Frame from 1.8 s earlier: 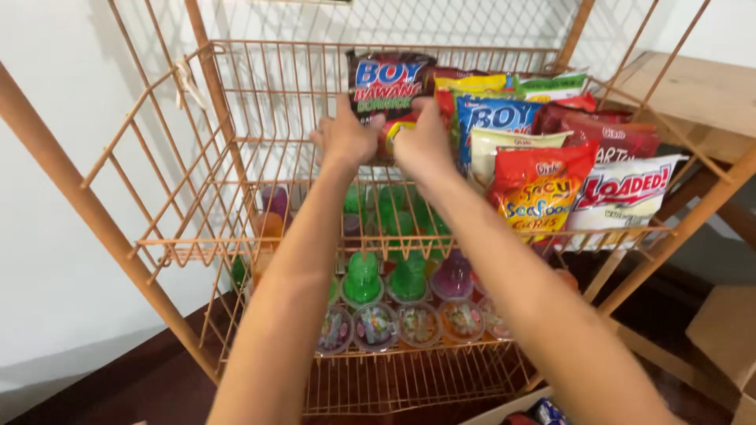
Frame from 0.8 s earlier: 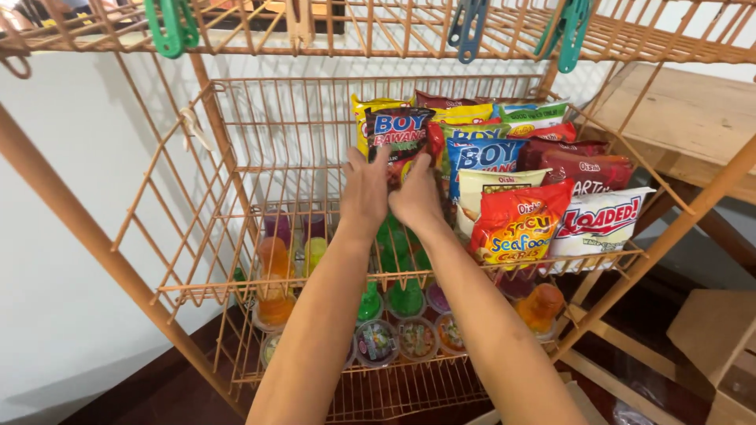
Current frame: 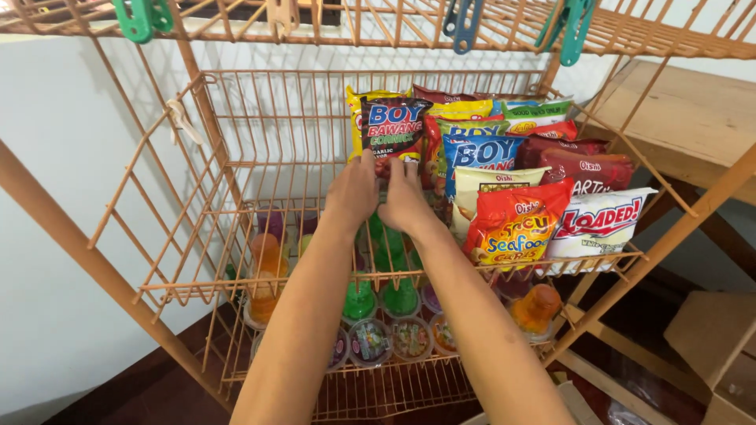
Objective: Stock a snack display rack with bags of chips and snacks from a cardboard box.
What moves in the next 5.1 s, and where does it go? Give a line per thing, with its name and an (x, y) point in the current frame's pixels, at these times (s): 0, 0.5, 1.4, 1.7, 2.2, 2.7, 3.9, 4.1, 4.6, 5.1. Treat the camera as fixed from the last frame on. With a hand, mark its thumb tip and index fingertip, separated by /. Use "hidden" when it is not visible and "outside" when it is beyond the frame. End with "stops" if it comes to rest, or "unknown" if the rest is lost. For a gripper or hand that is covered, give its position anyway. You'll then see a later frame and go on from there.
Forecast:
dark Boy Bawang cornick bag: (392, 136) (392, 133) hidden hidden hidden hidden hidden hidden hidden (394, 107)
dark red Marty's Cracklin' bag: hidden hidden outside outside outside outside outside outside (379, 230) (371, 166)
left hand: (374, 178)/(367, 164) (369, 193)/(369, 170) (443, 266)/(437, 261) (488, 384)/(483, 375) outside outside outside outside/(395, 391) (330, 153)/(292, 114) (345, 149)/(328, 141)
right hand: (383, 203)/(387, 160) (376, 205)/(390, 158) (438, 276)/(442, 267) (487, 387)/(490, 375) outside outside outside/(516, 422) outside/(511, 390) (431, 172)/(438, 143) (401, 164)/(430, 120)

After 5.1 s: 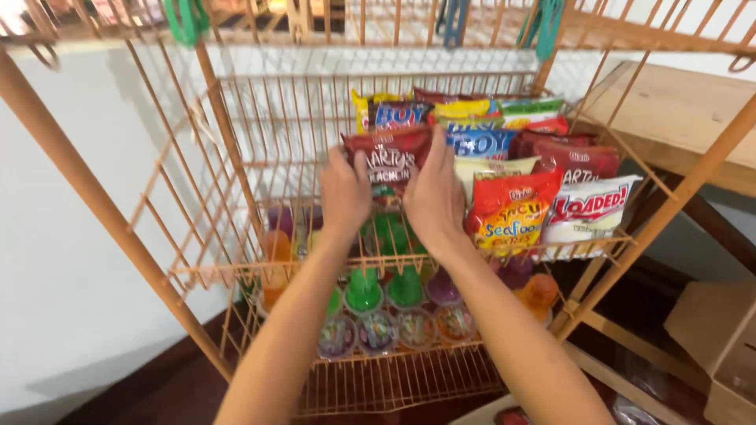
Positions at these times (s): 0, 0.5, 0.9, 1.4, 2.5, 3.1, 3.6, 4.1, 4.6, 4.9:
dark red Marty's Cracklin' bag: (390, 168) (402, 159) (408, 156) (406, 158) hidden hidden hidden hidden hidden (432, 192)
cream Oishi Cracklings bag: outside outside outside outside outside outside outside outside outside (461, 399)
left hand: (361, 153)/(346, 145) (383, 176)/(367, 157) (388, 205)/(382, 145) (385, 209)/(381, 144) unknown
right hand: (413, 166)/(440, 126) (417, 191)/(421, 149) (411, 194)/(423, 143) (416, 205)/(424, 148) (515, 272)/(517, 257) outside outside outside (528, 424)/(526, 424) outside/(535, 396)

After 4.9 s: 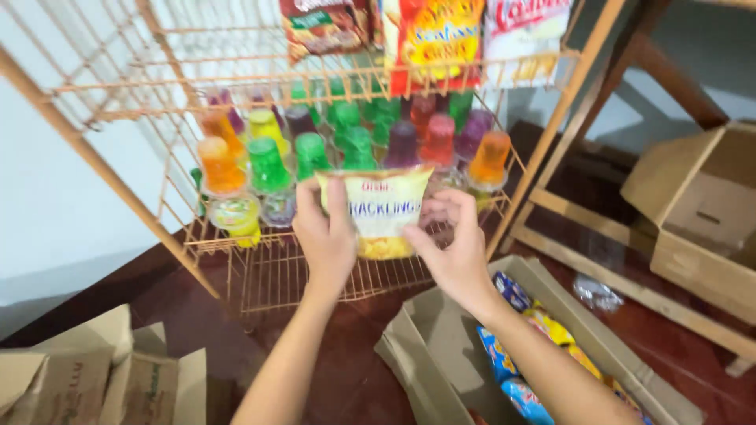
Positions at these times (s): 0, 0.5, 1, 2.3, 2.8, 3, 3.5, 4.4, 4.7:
cream Oishi Cracklings bag: (376, 213) outside outside (321, 21) (324, 30) stops
yellow Loaded snack bag: (549, 327) (549, 327) (549, 327) (549, 327) (549, 327) (549, 327) (549, 327) (549, 327) (530, 324)
left hand: (336, 184)/(332, 184) outside/(250, 29) (293, 34)/outside (322, 64)/(300, 17) (392, 172)/(374, 157) (442, 259)/(429, 247) (481, 353)/(480, 335) (474, 402)/(463, 371) (474, 393)/(467, 361)
right hand: (412, 224)/(435, 200) (352, 59)/(362, 13) (343, 44)/(340, 1) (347, 68)/(346, 43) (392, 209)/(394, 186) (445, 273)/(444, 255) (531, 318)/(530, 306) (490, 347)/(494, 350) (517, 346)/(511, 314)

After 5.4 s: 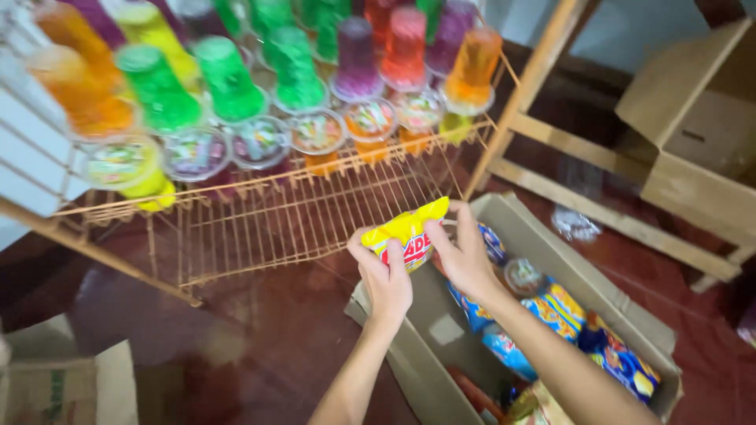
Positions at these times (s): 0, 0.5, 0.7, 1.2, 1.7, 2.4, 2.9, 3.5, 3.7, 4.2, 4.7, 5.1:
yellow Loaded snack bag: (406, 238) (342, 159) (282, 88) outside outside outside outside outside outside outside stops
left hand: (393, 240)/(370, 228) (367, 179)/(277, 160) (313, 117)/(210, 83) unknown
right hand: (428, 226)/(438, 218) (401, 106)/(379, 121) (372, 31)/(346, 58) outside outside outside outside outside (284, 2)/outside (442, 220)/(441, 205) (514, 269)/(509, 260) (510, 333)/(492, 321)

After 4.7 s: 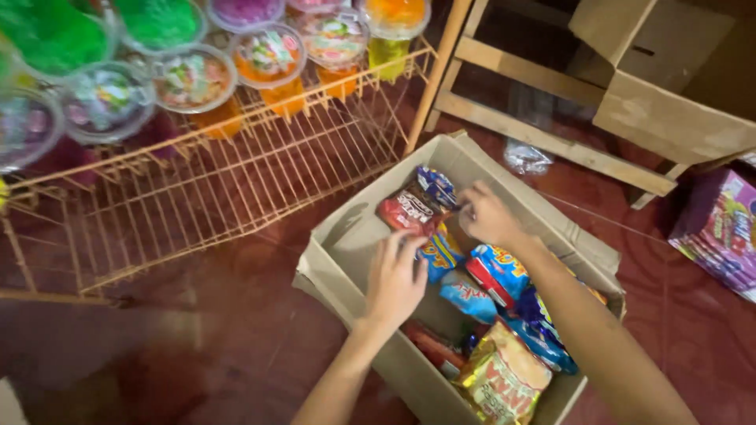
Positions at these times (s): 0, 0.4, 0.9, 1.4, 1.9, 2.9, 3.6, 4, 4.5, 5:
light blue Funky snack bag: (469, 299) (469, 299) (443, 280) (390, 213) (224, 80) hidden hidden outside outside outside
left hand: (423, 258)/(422, 236) (459, 305)/(452, 277) (448, 277)/(433, 252) (354, 201)/(345, 171) outside unknown
right hand: (467, 206)/(461, 197) (466, 271)/(449, 261) (467, 286)/(422, 245) (410, 244)/(391, 196) (278, 146)/outside unknown

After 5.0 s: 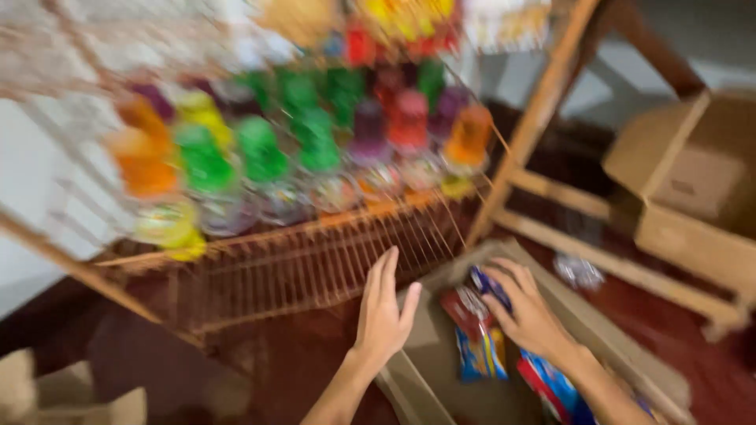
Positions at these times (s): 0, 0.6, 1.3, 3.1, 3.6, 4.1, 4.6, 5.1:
dark blue Cheese Ring bag: hidden (630, 417) (535, 387) outside outside outside outside outside
left hand: (416, 283)/(392, 248) (550, 405)/(541, 380) (513, 372)/(496, 352) outside outside (145, 52)/(115, 14) (143, 51)/(109, 3) (163, 68)/(122, 4)
right hand: (484, 300)/(483, 271) (629, 399)/(626, 378) (575, 374)/(574, 367) outside outside outside (146, 28)/outside (155, 46)/outside

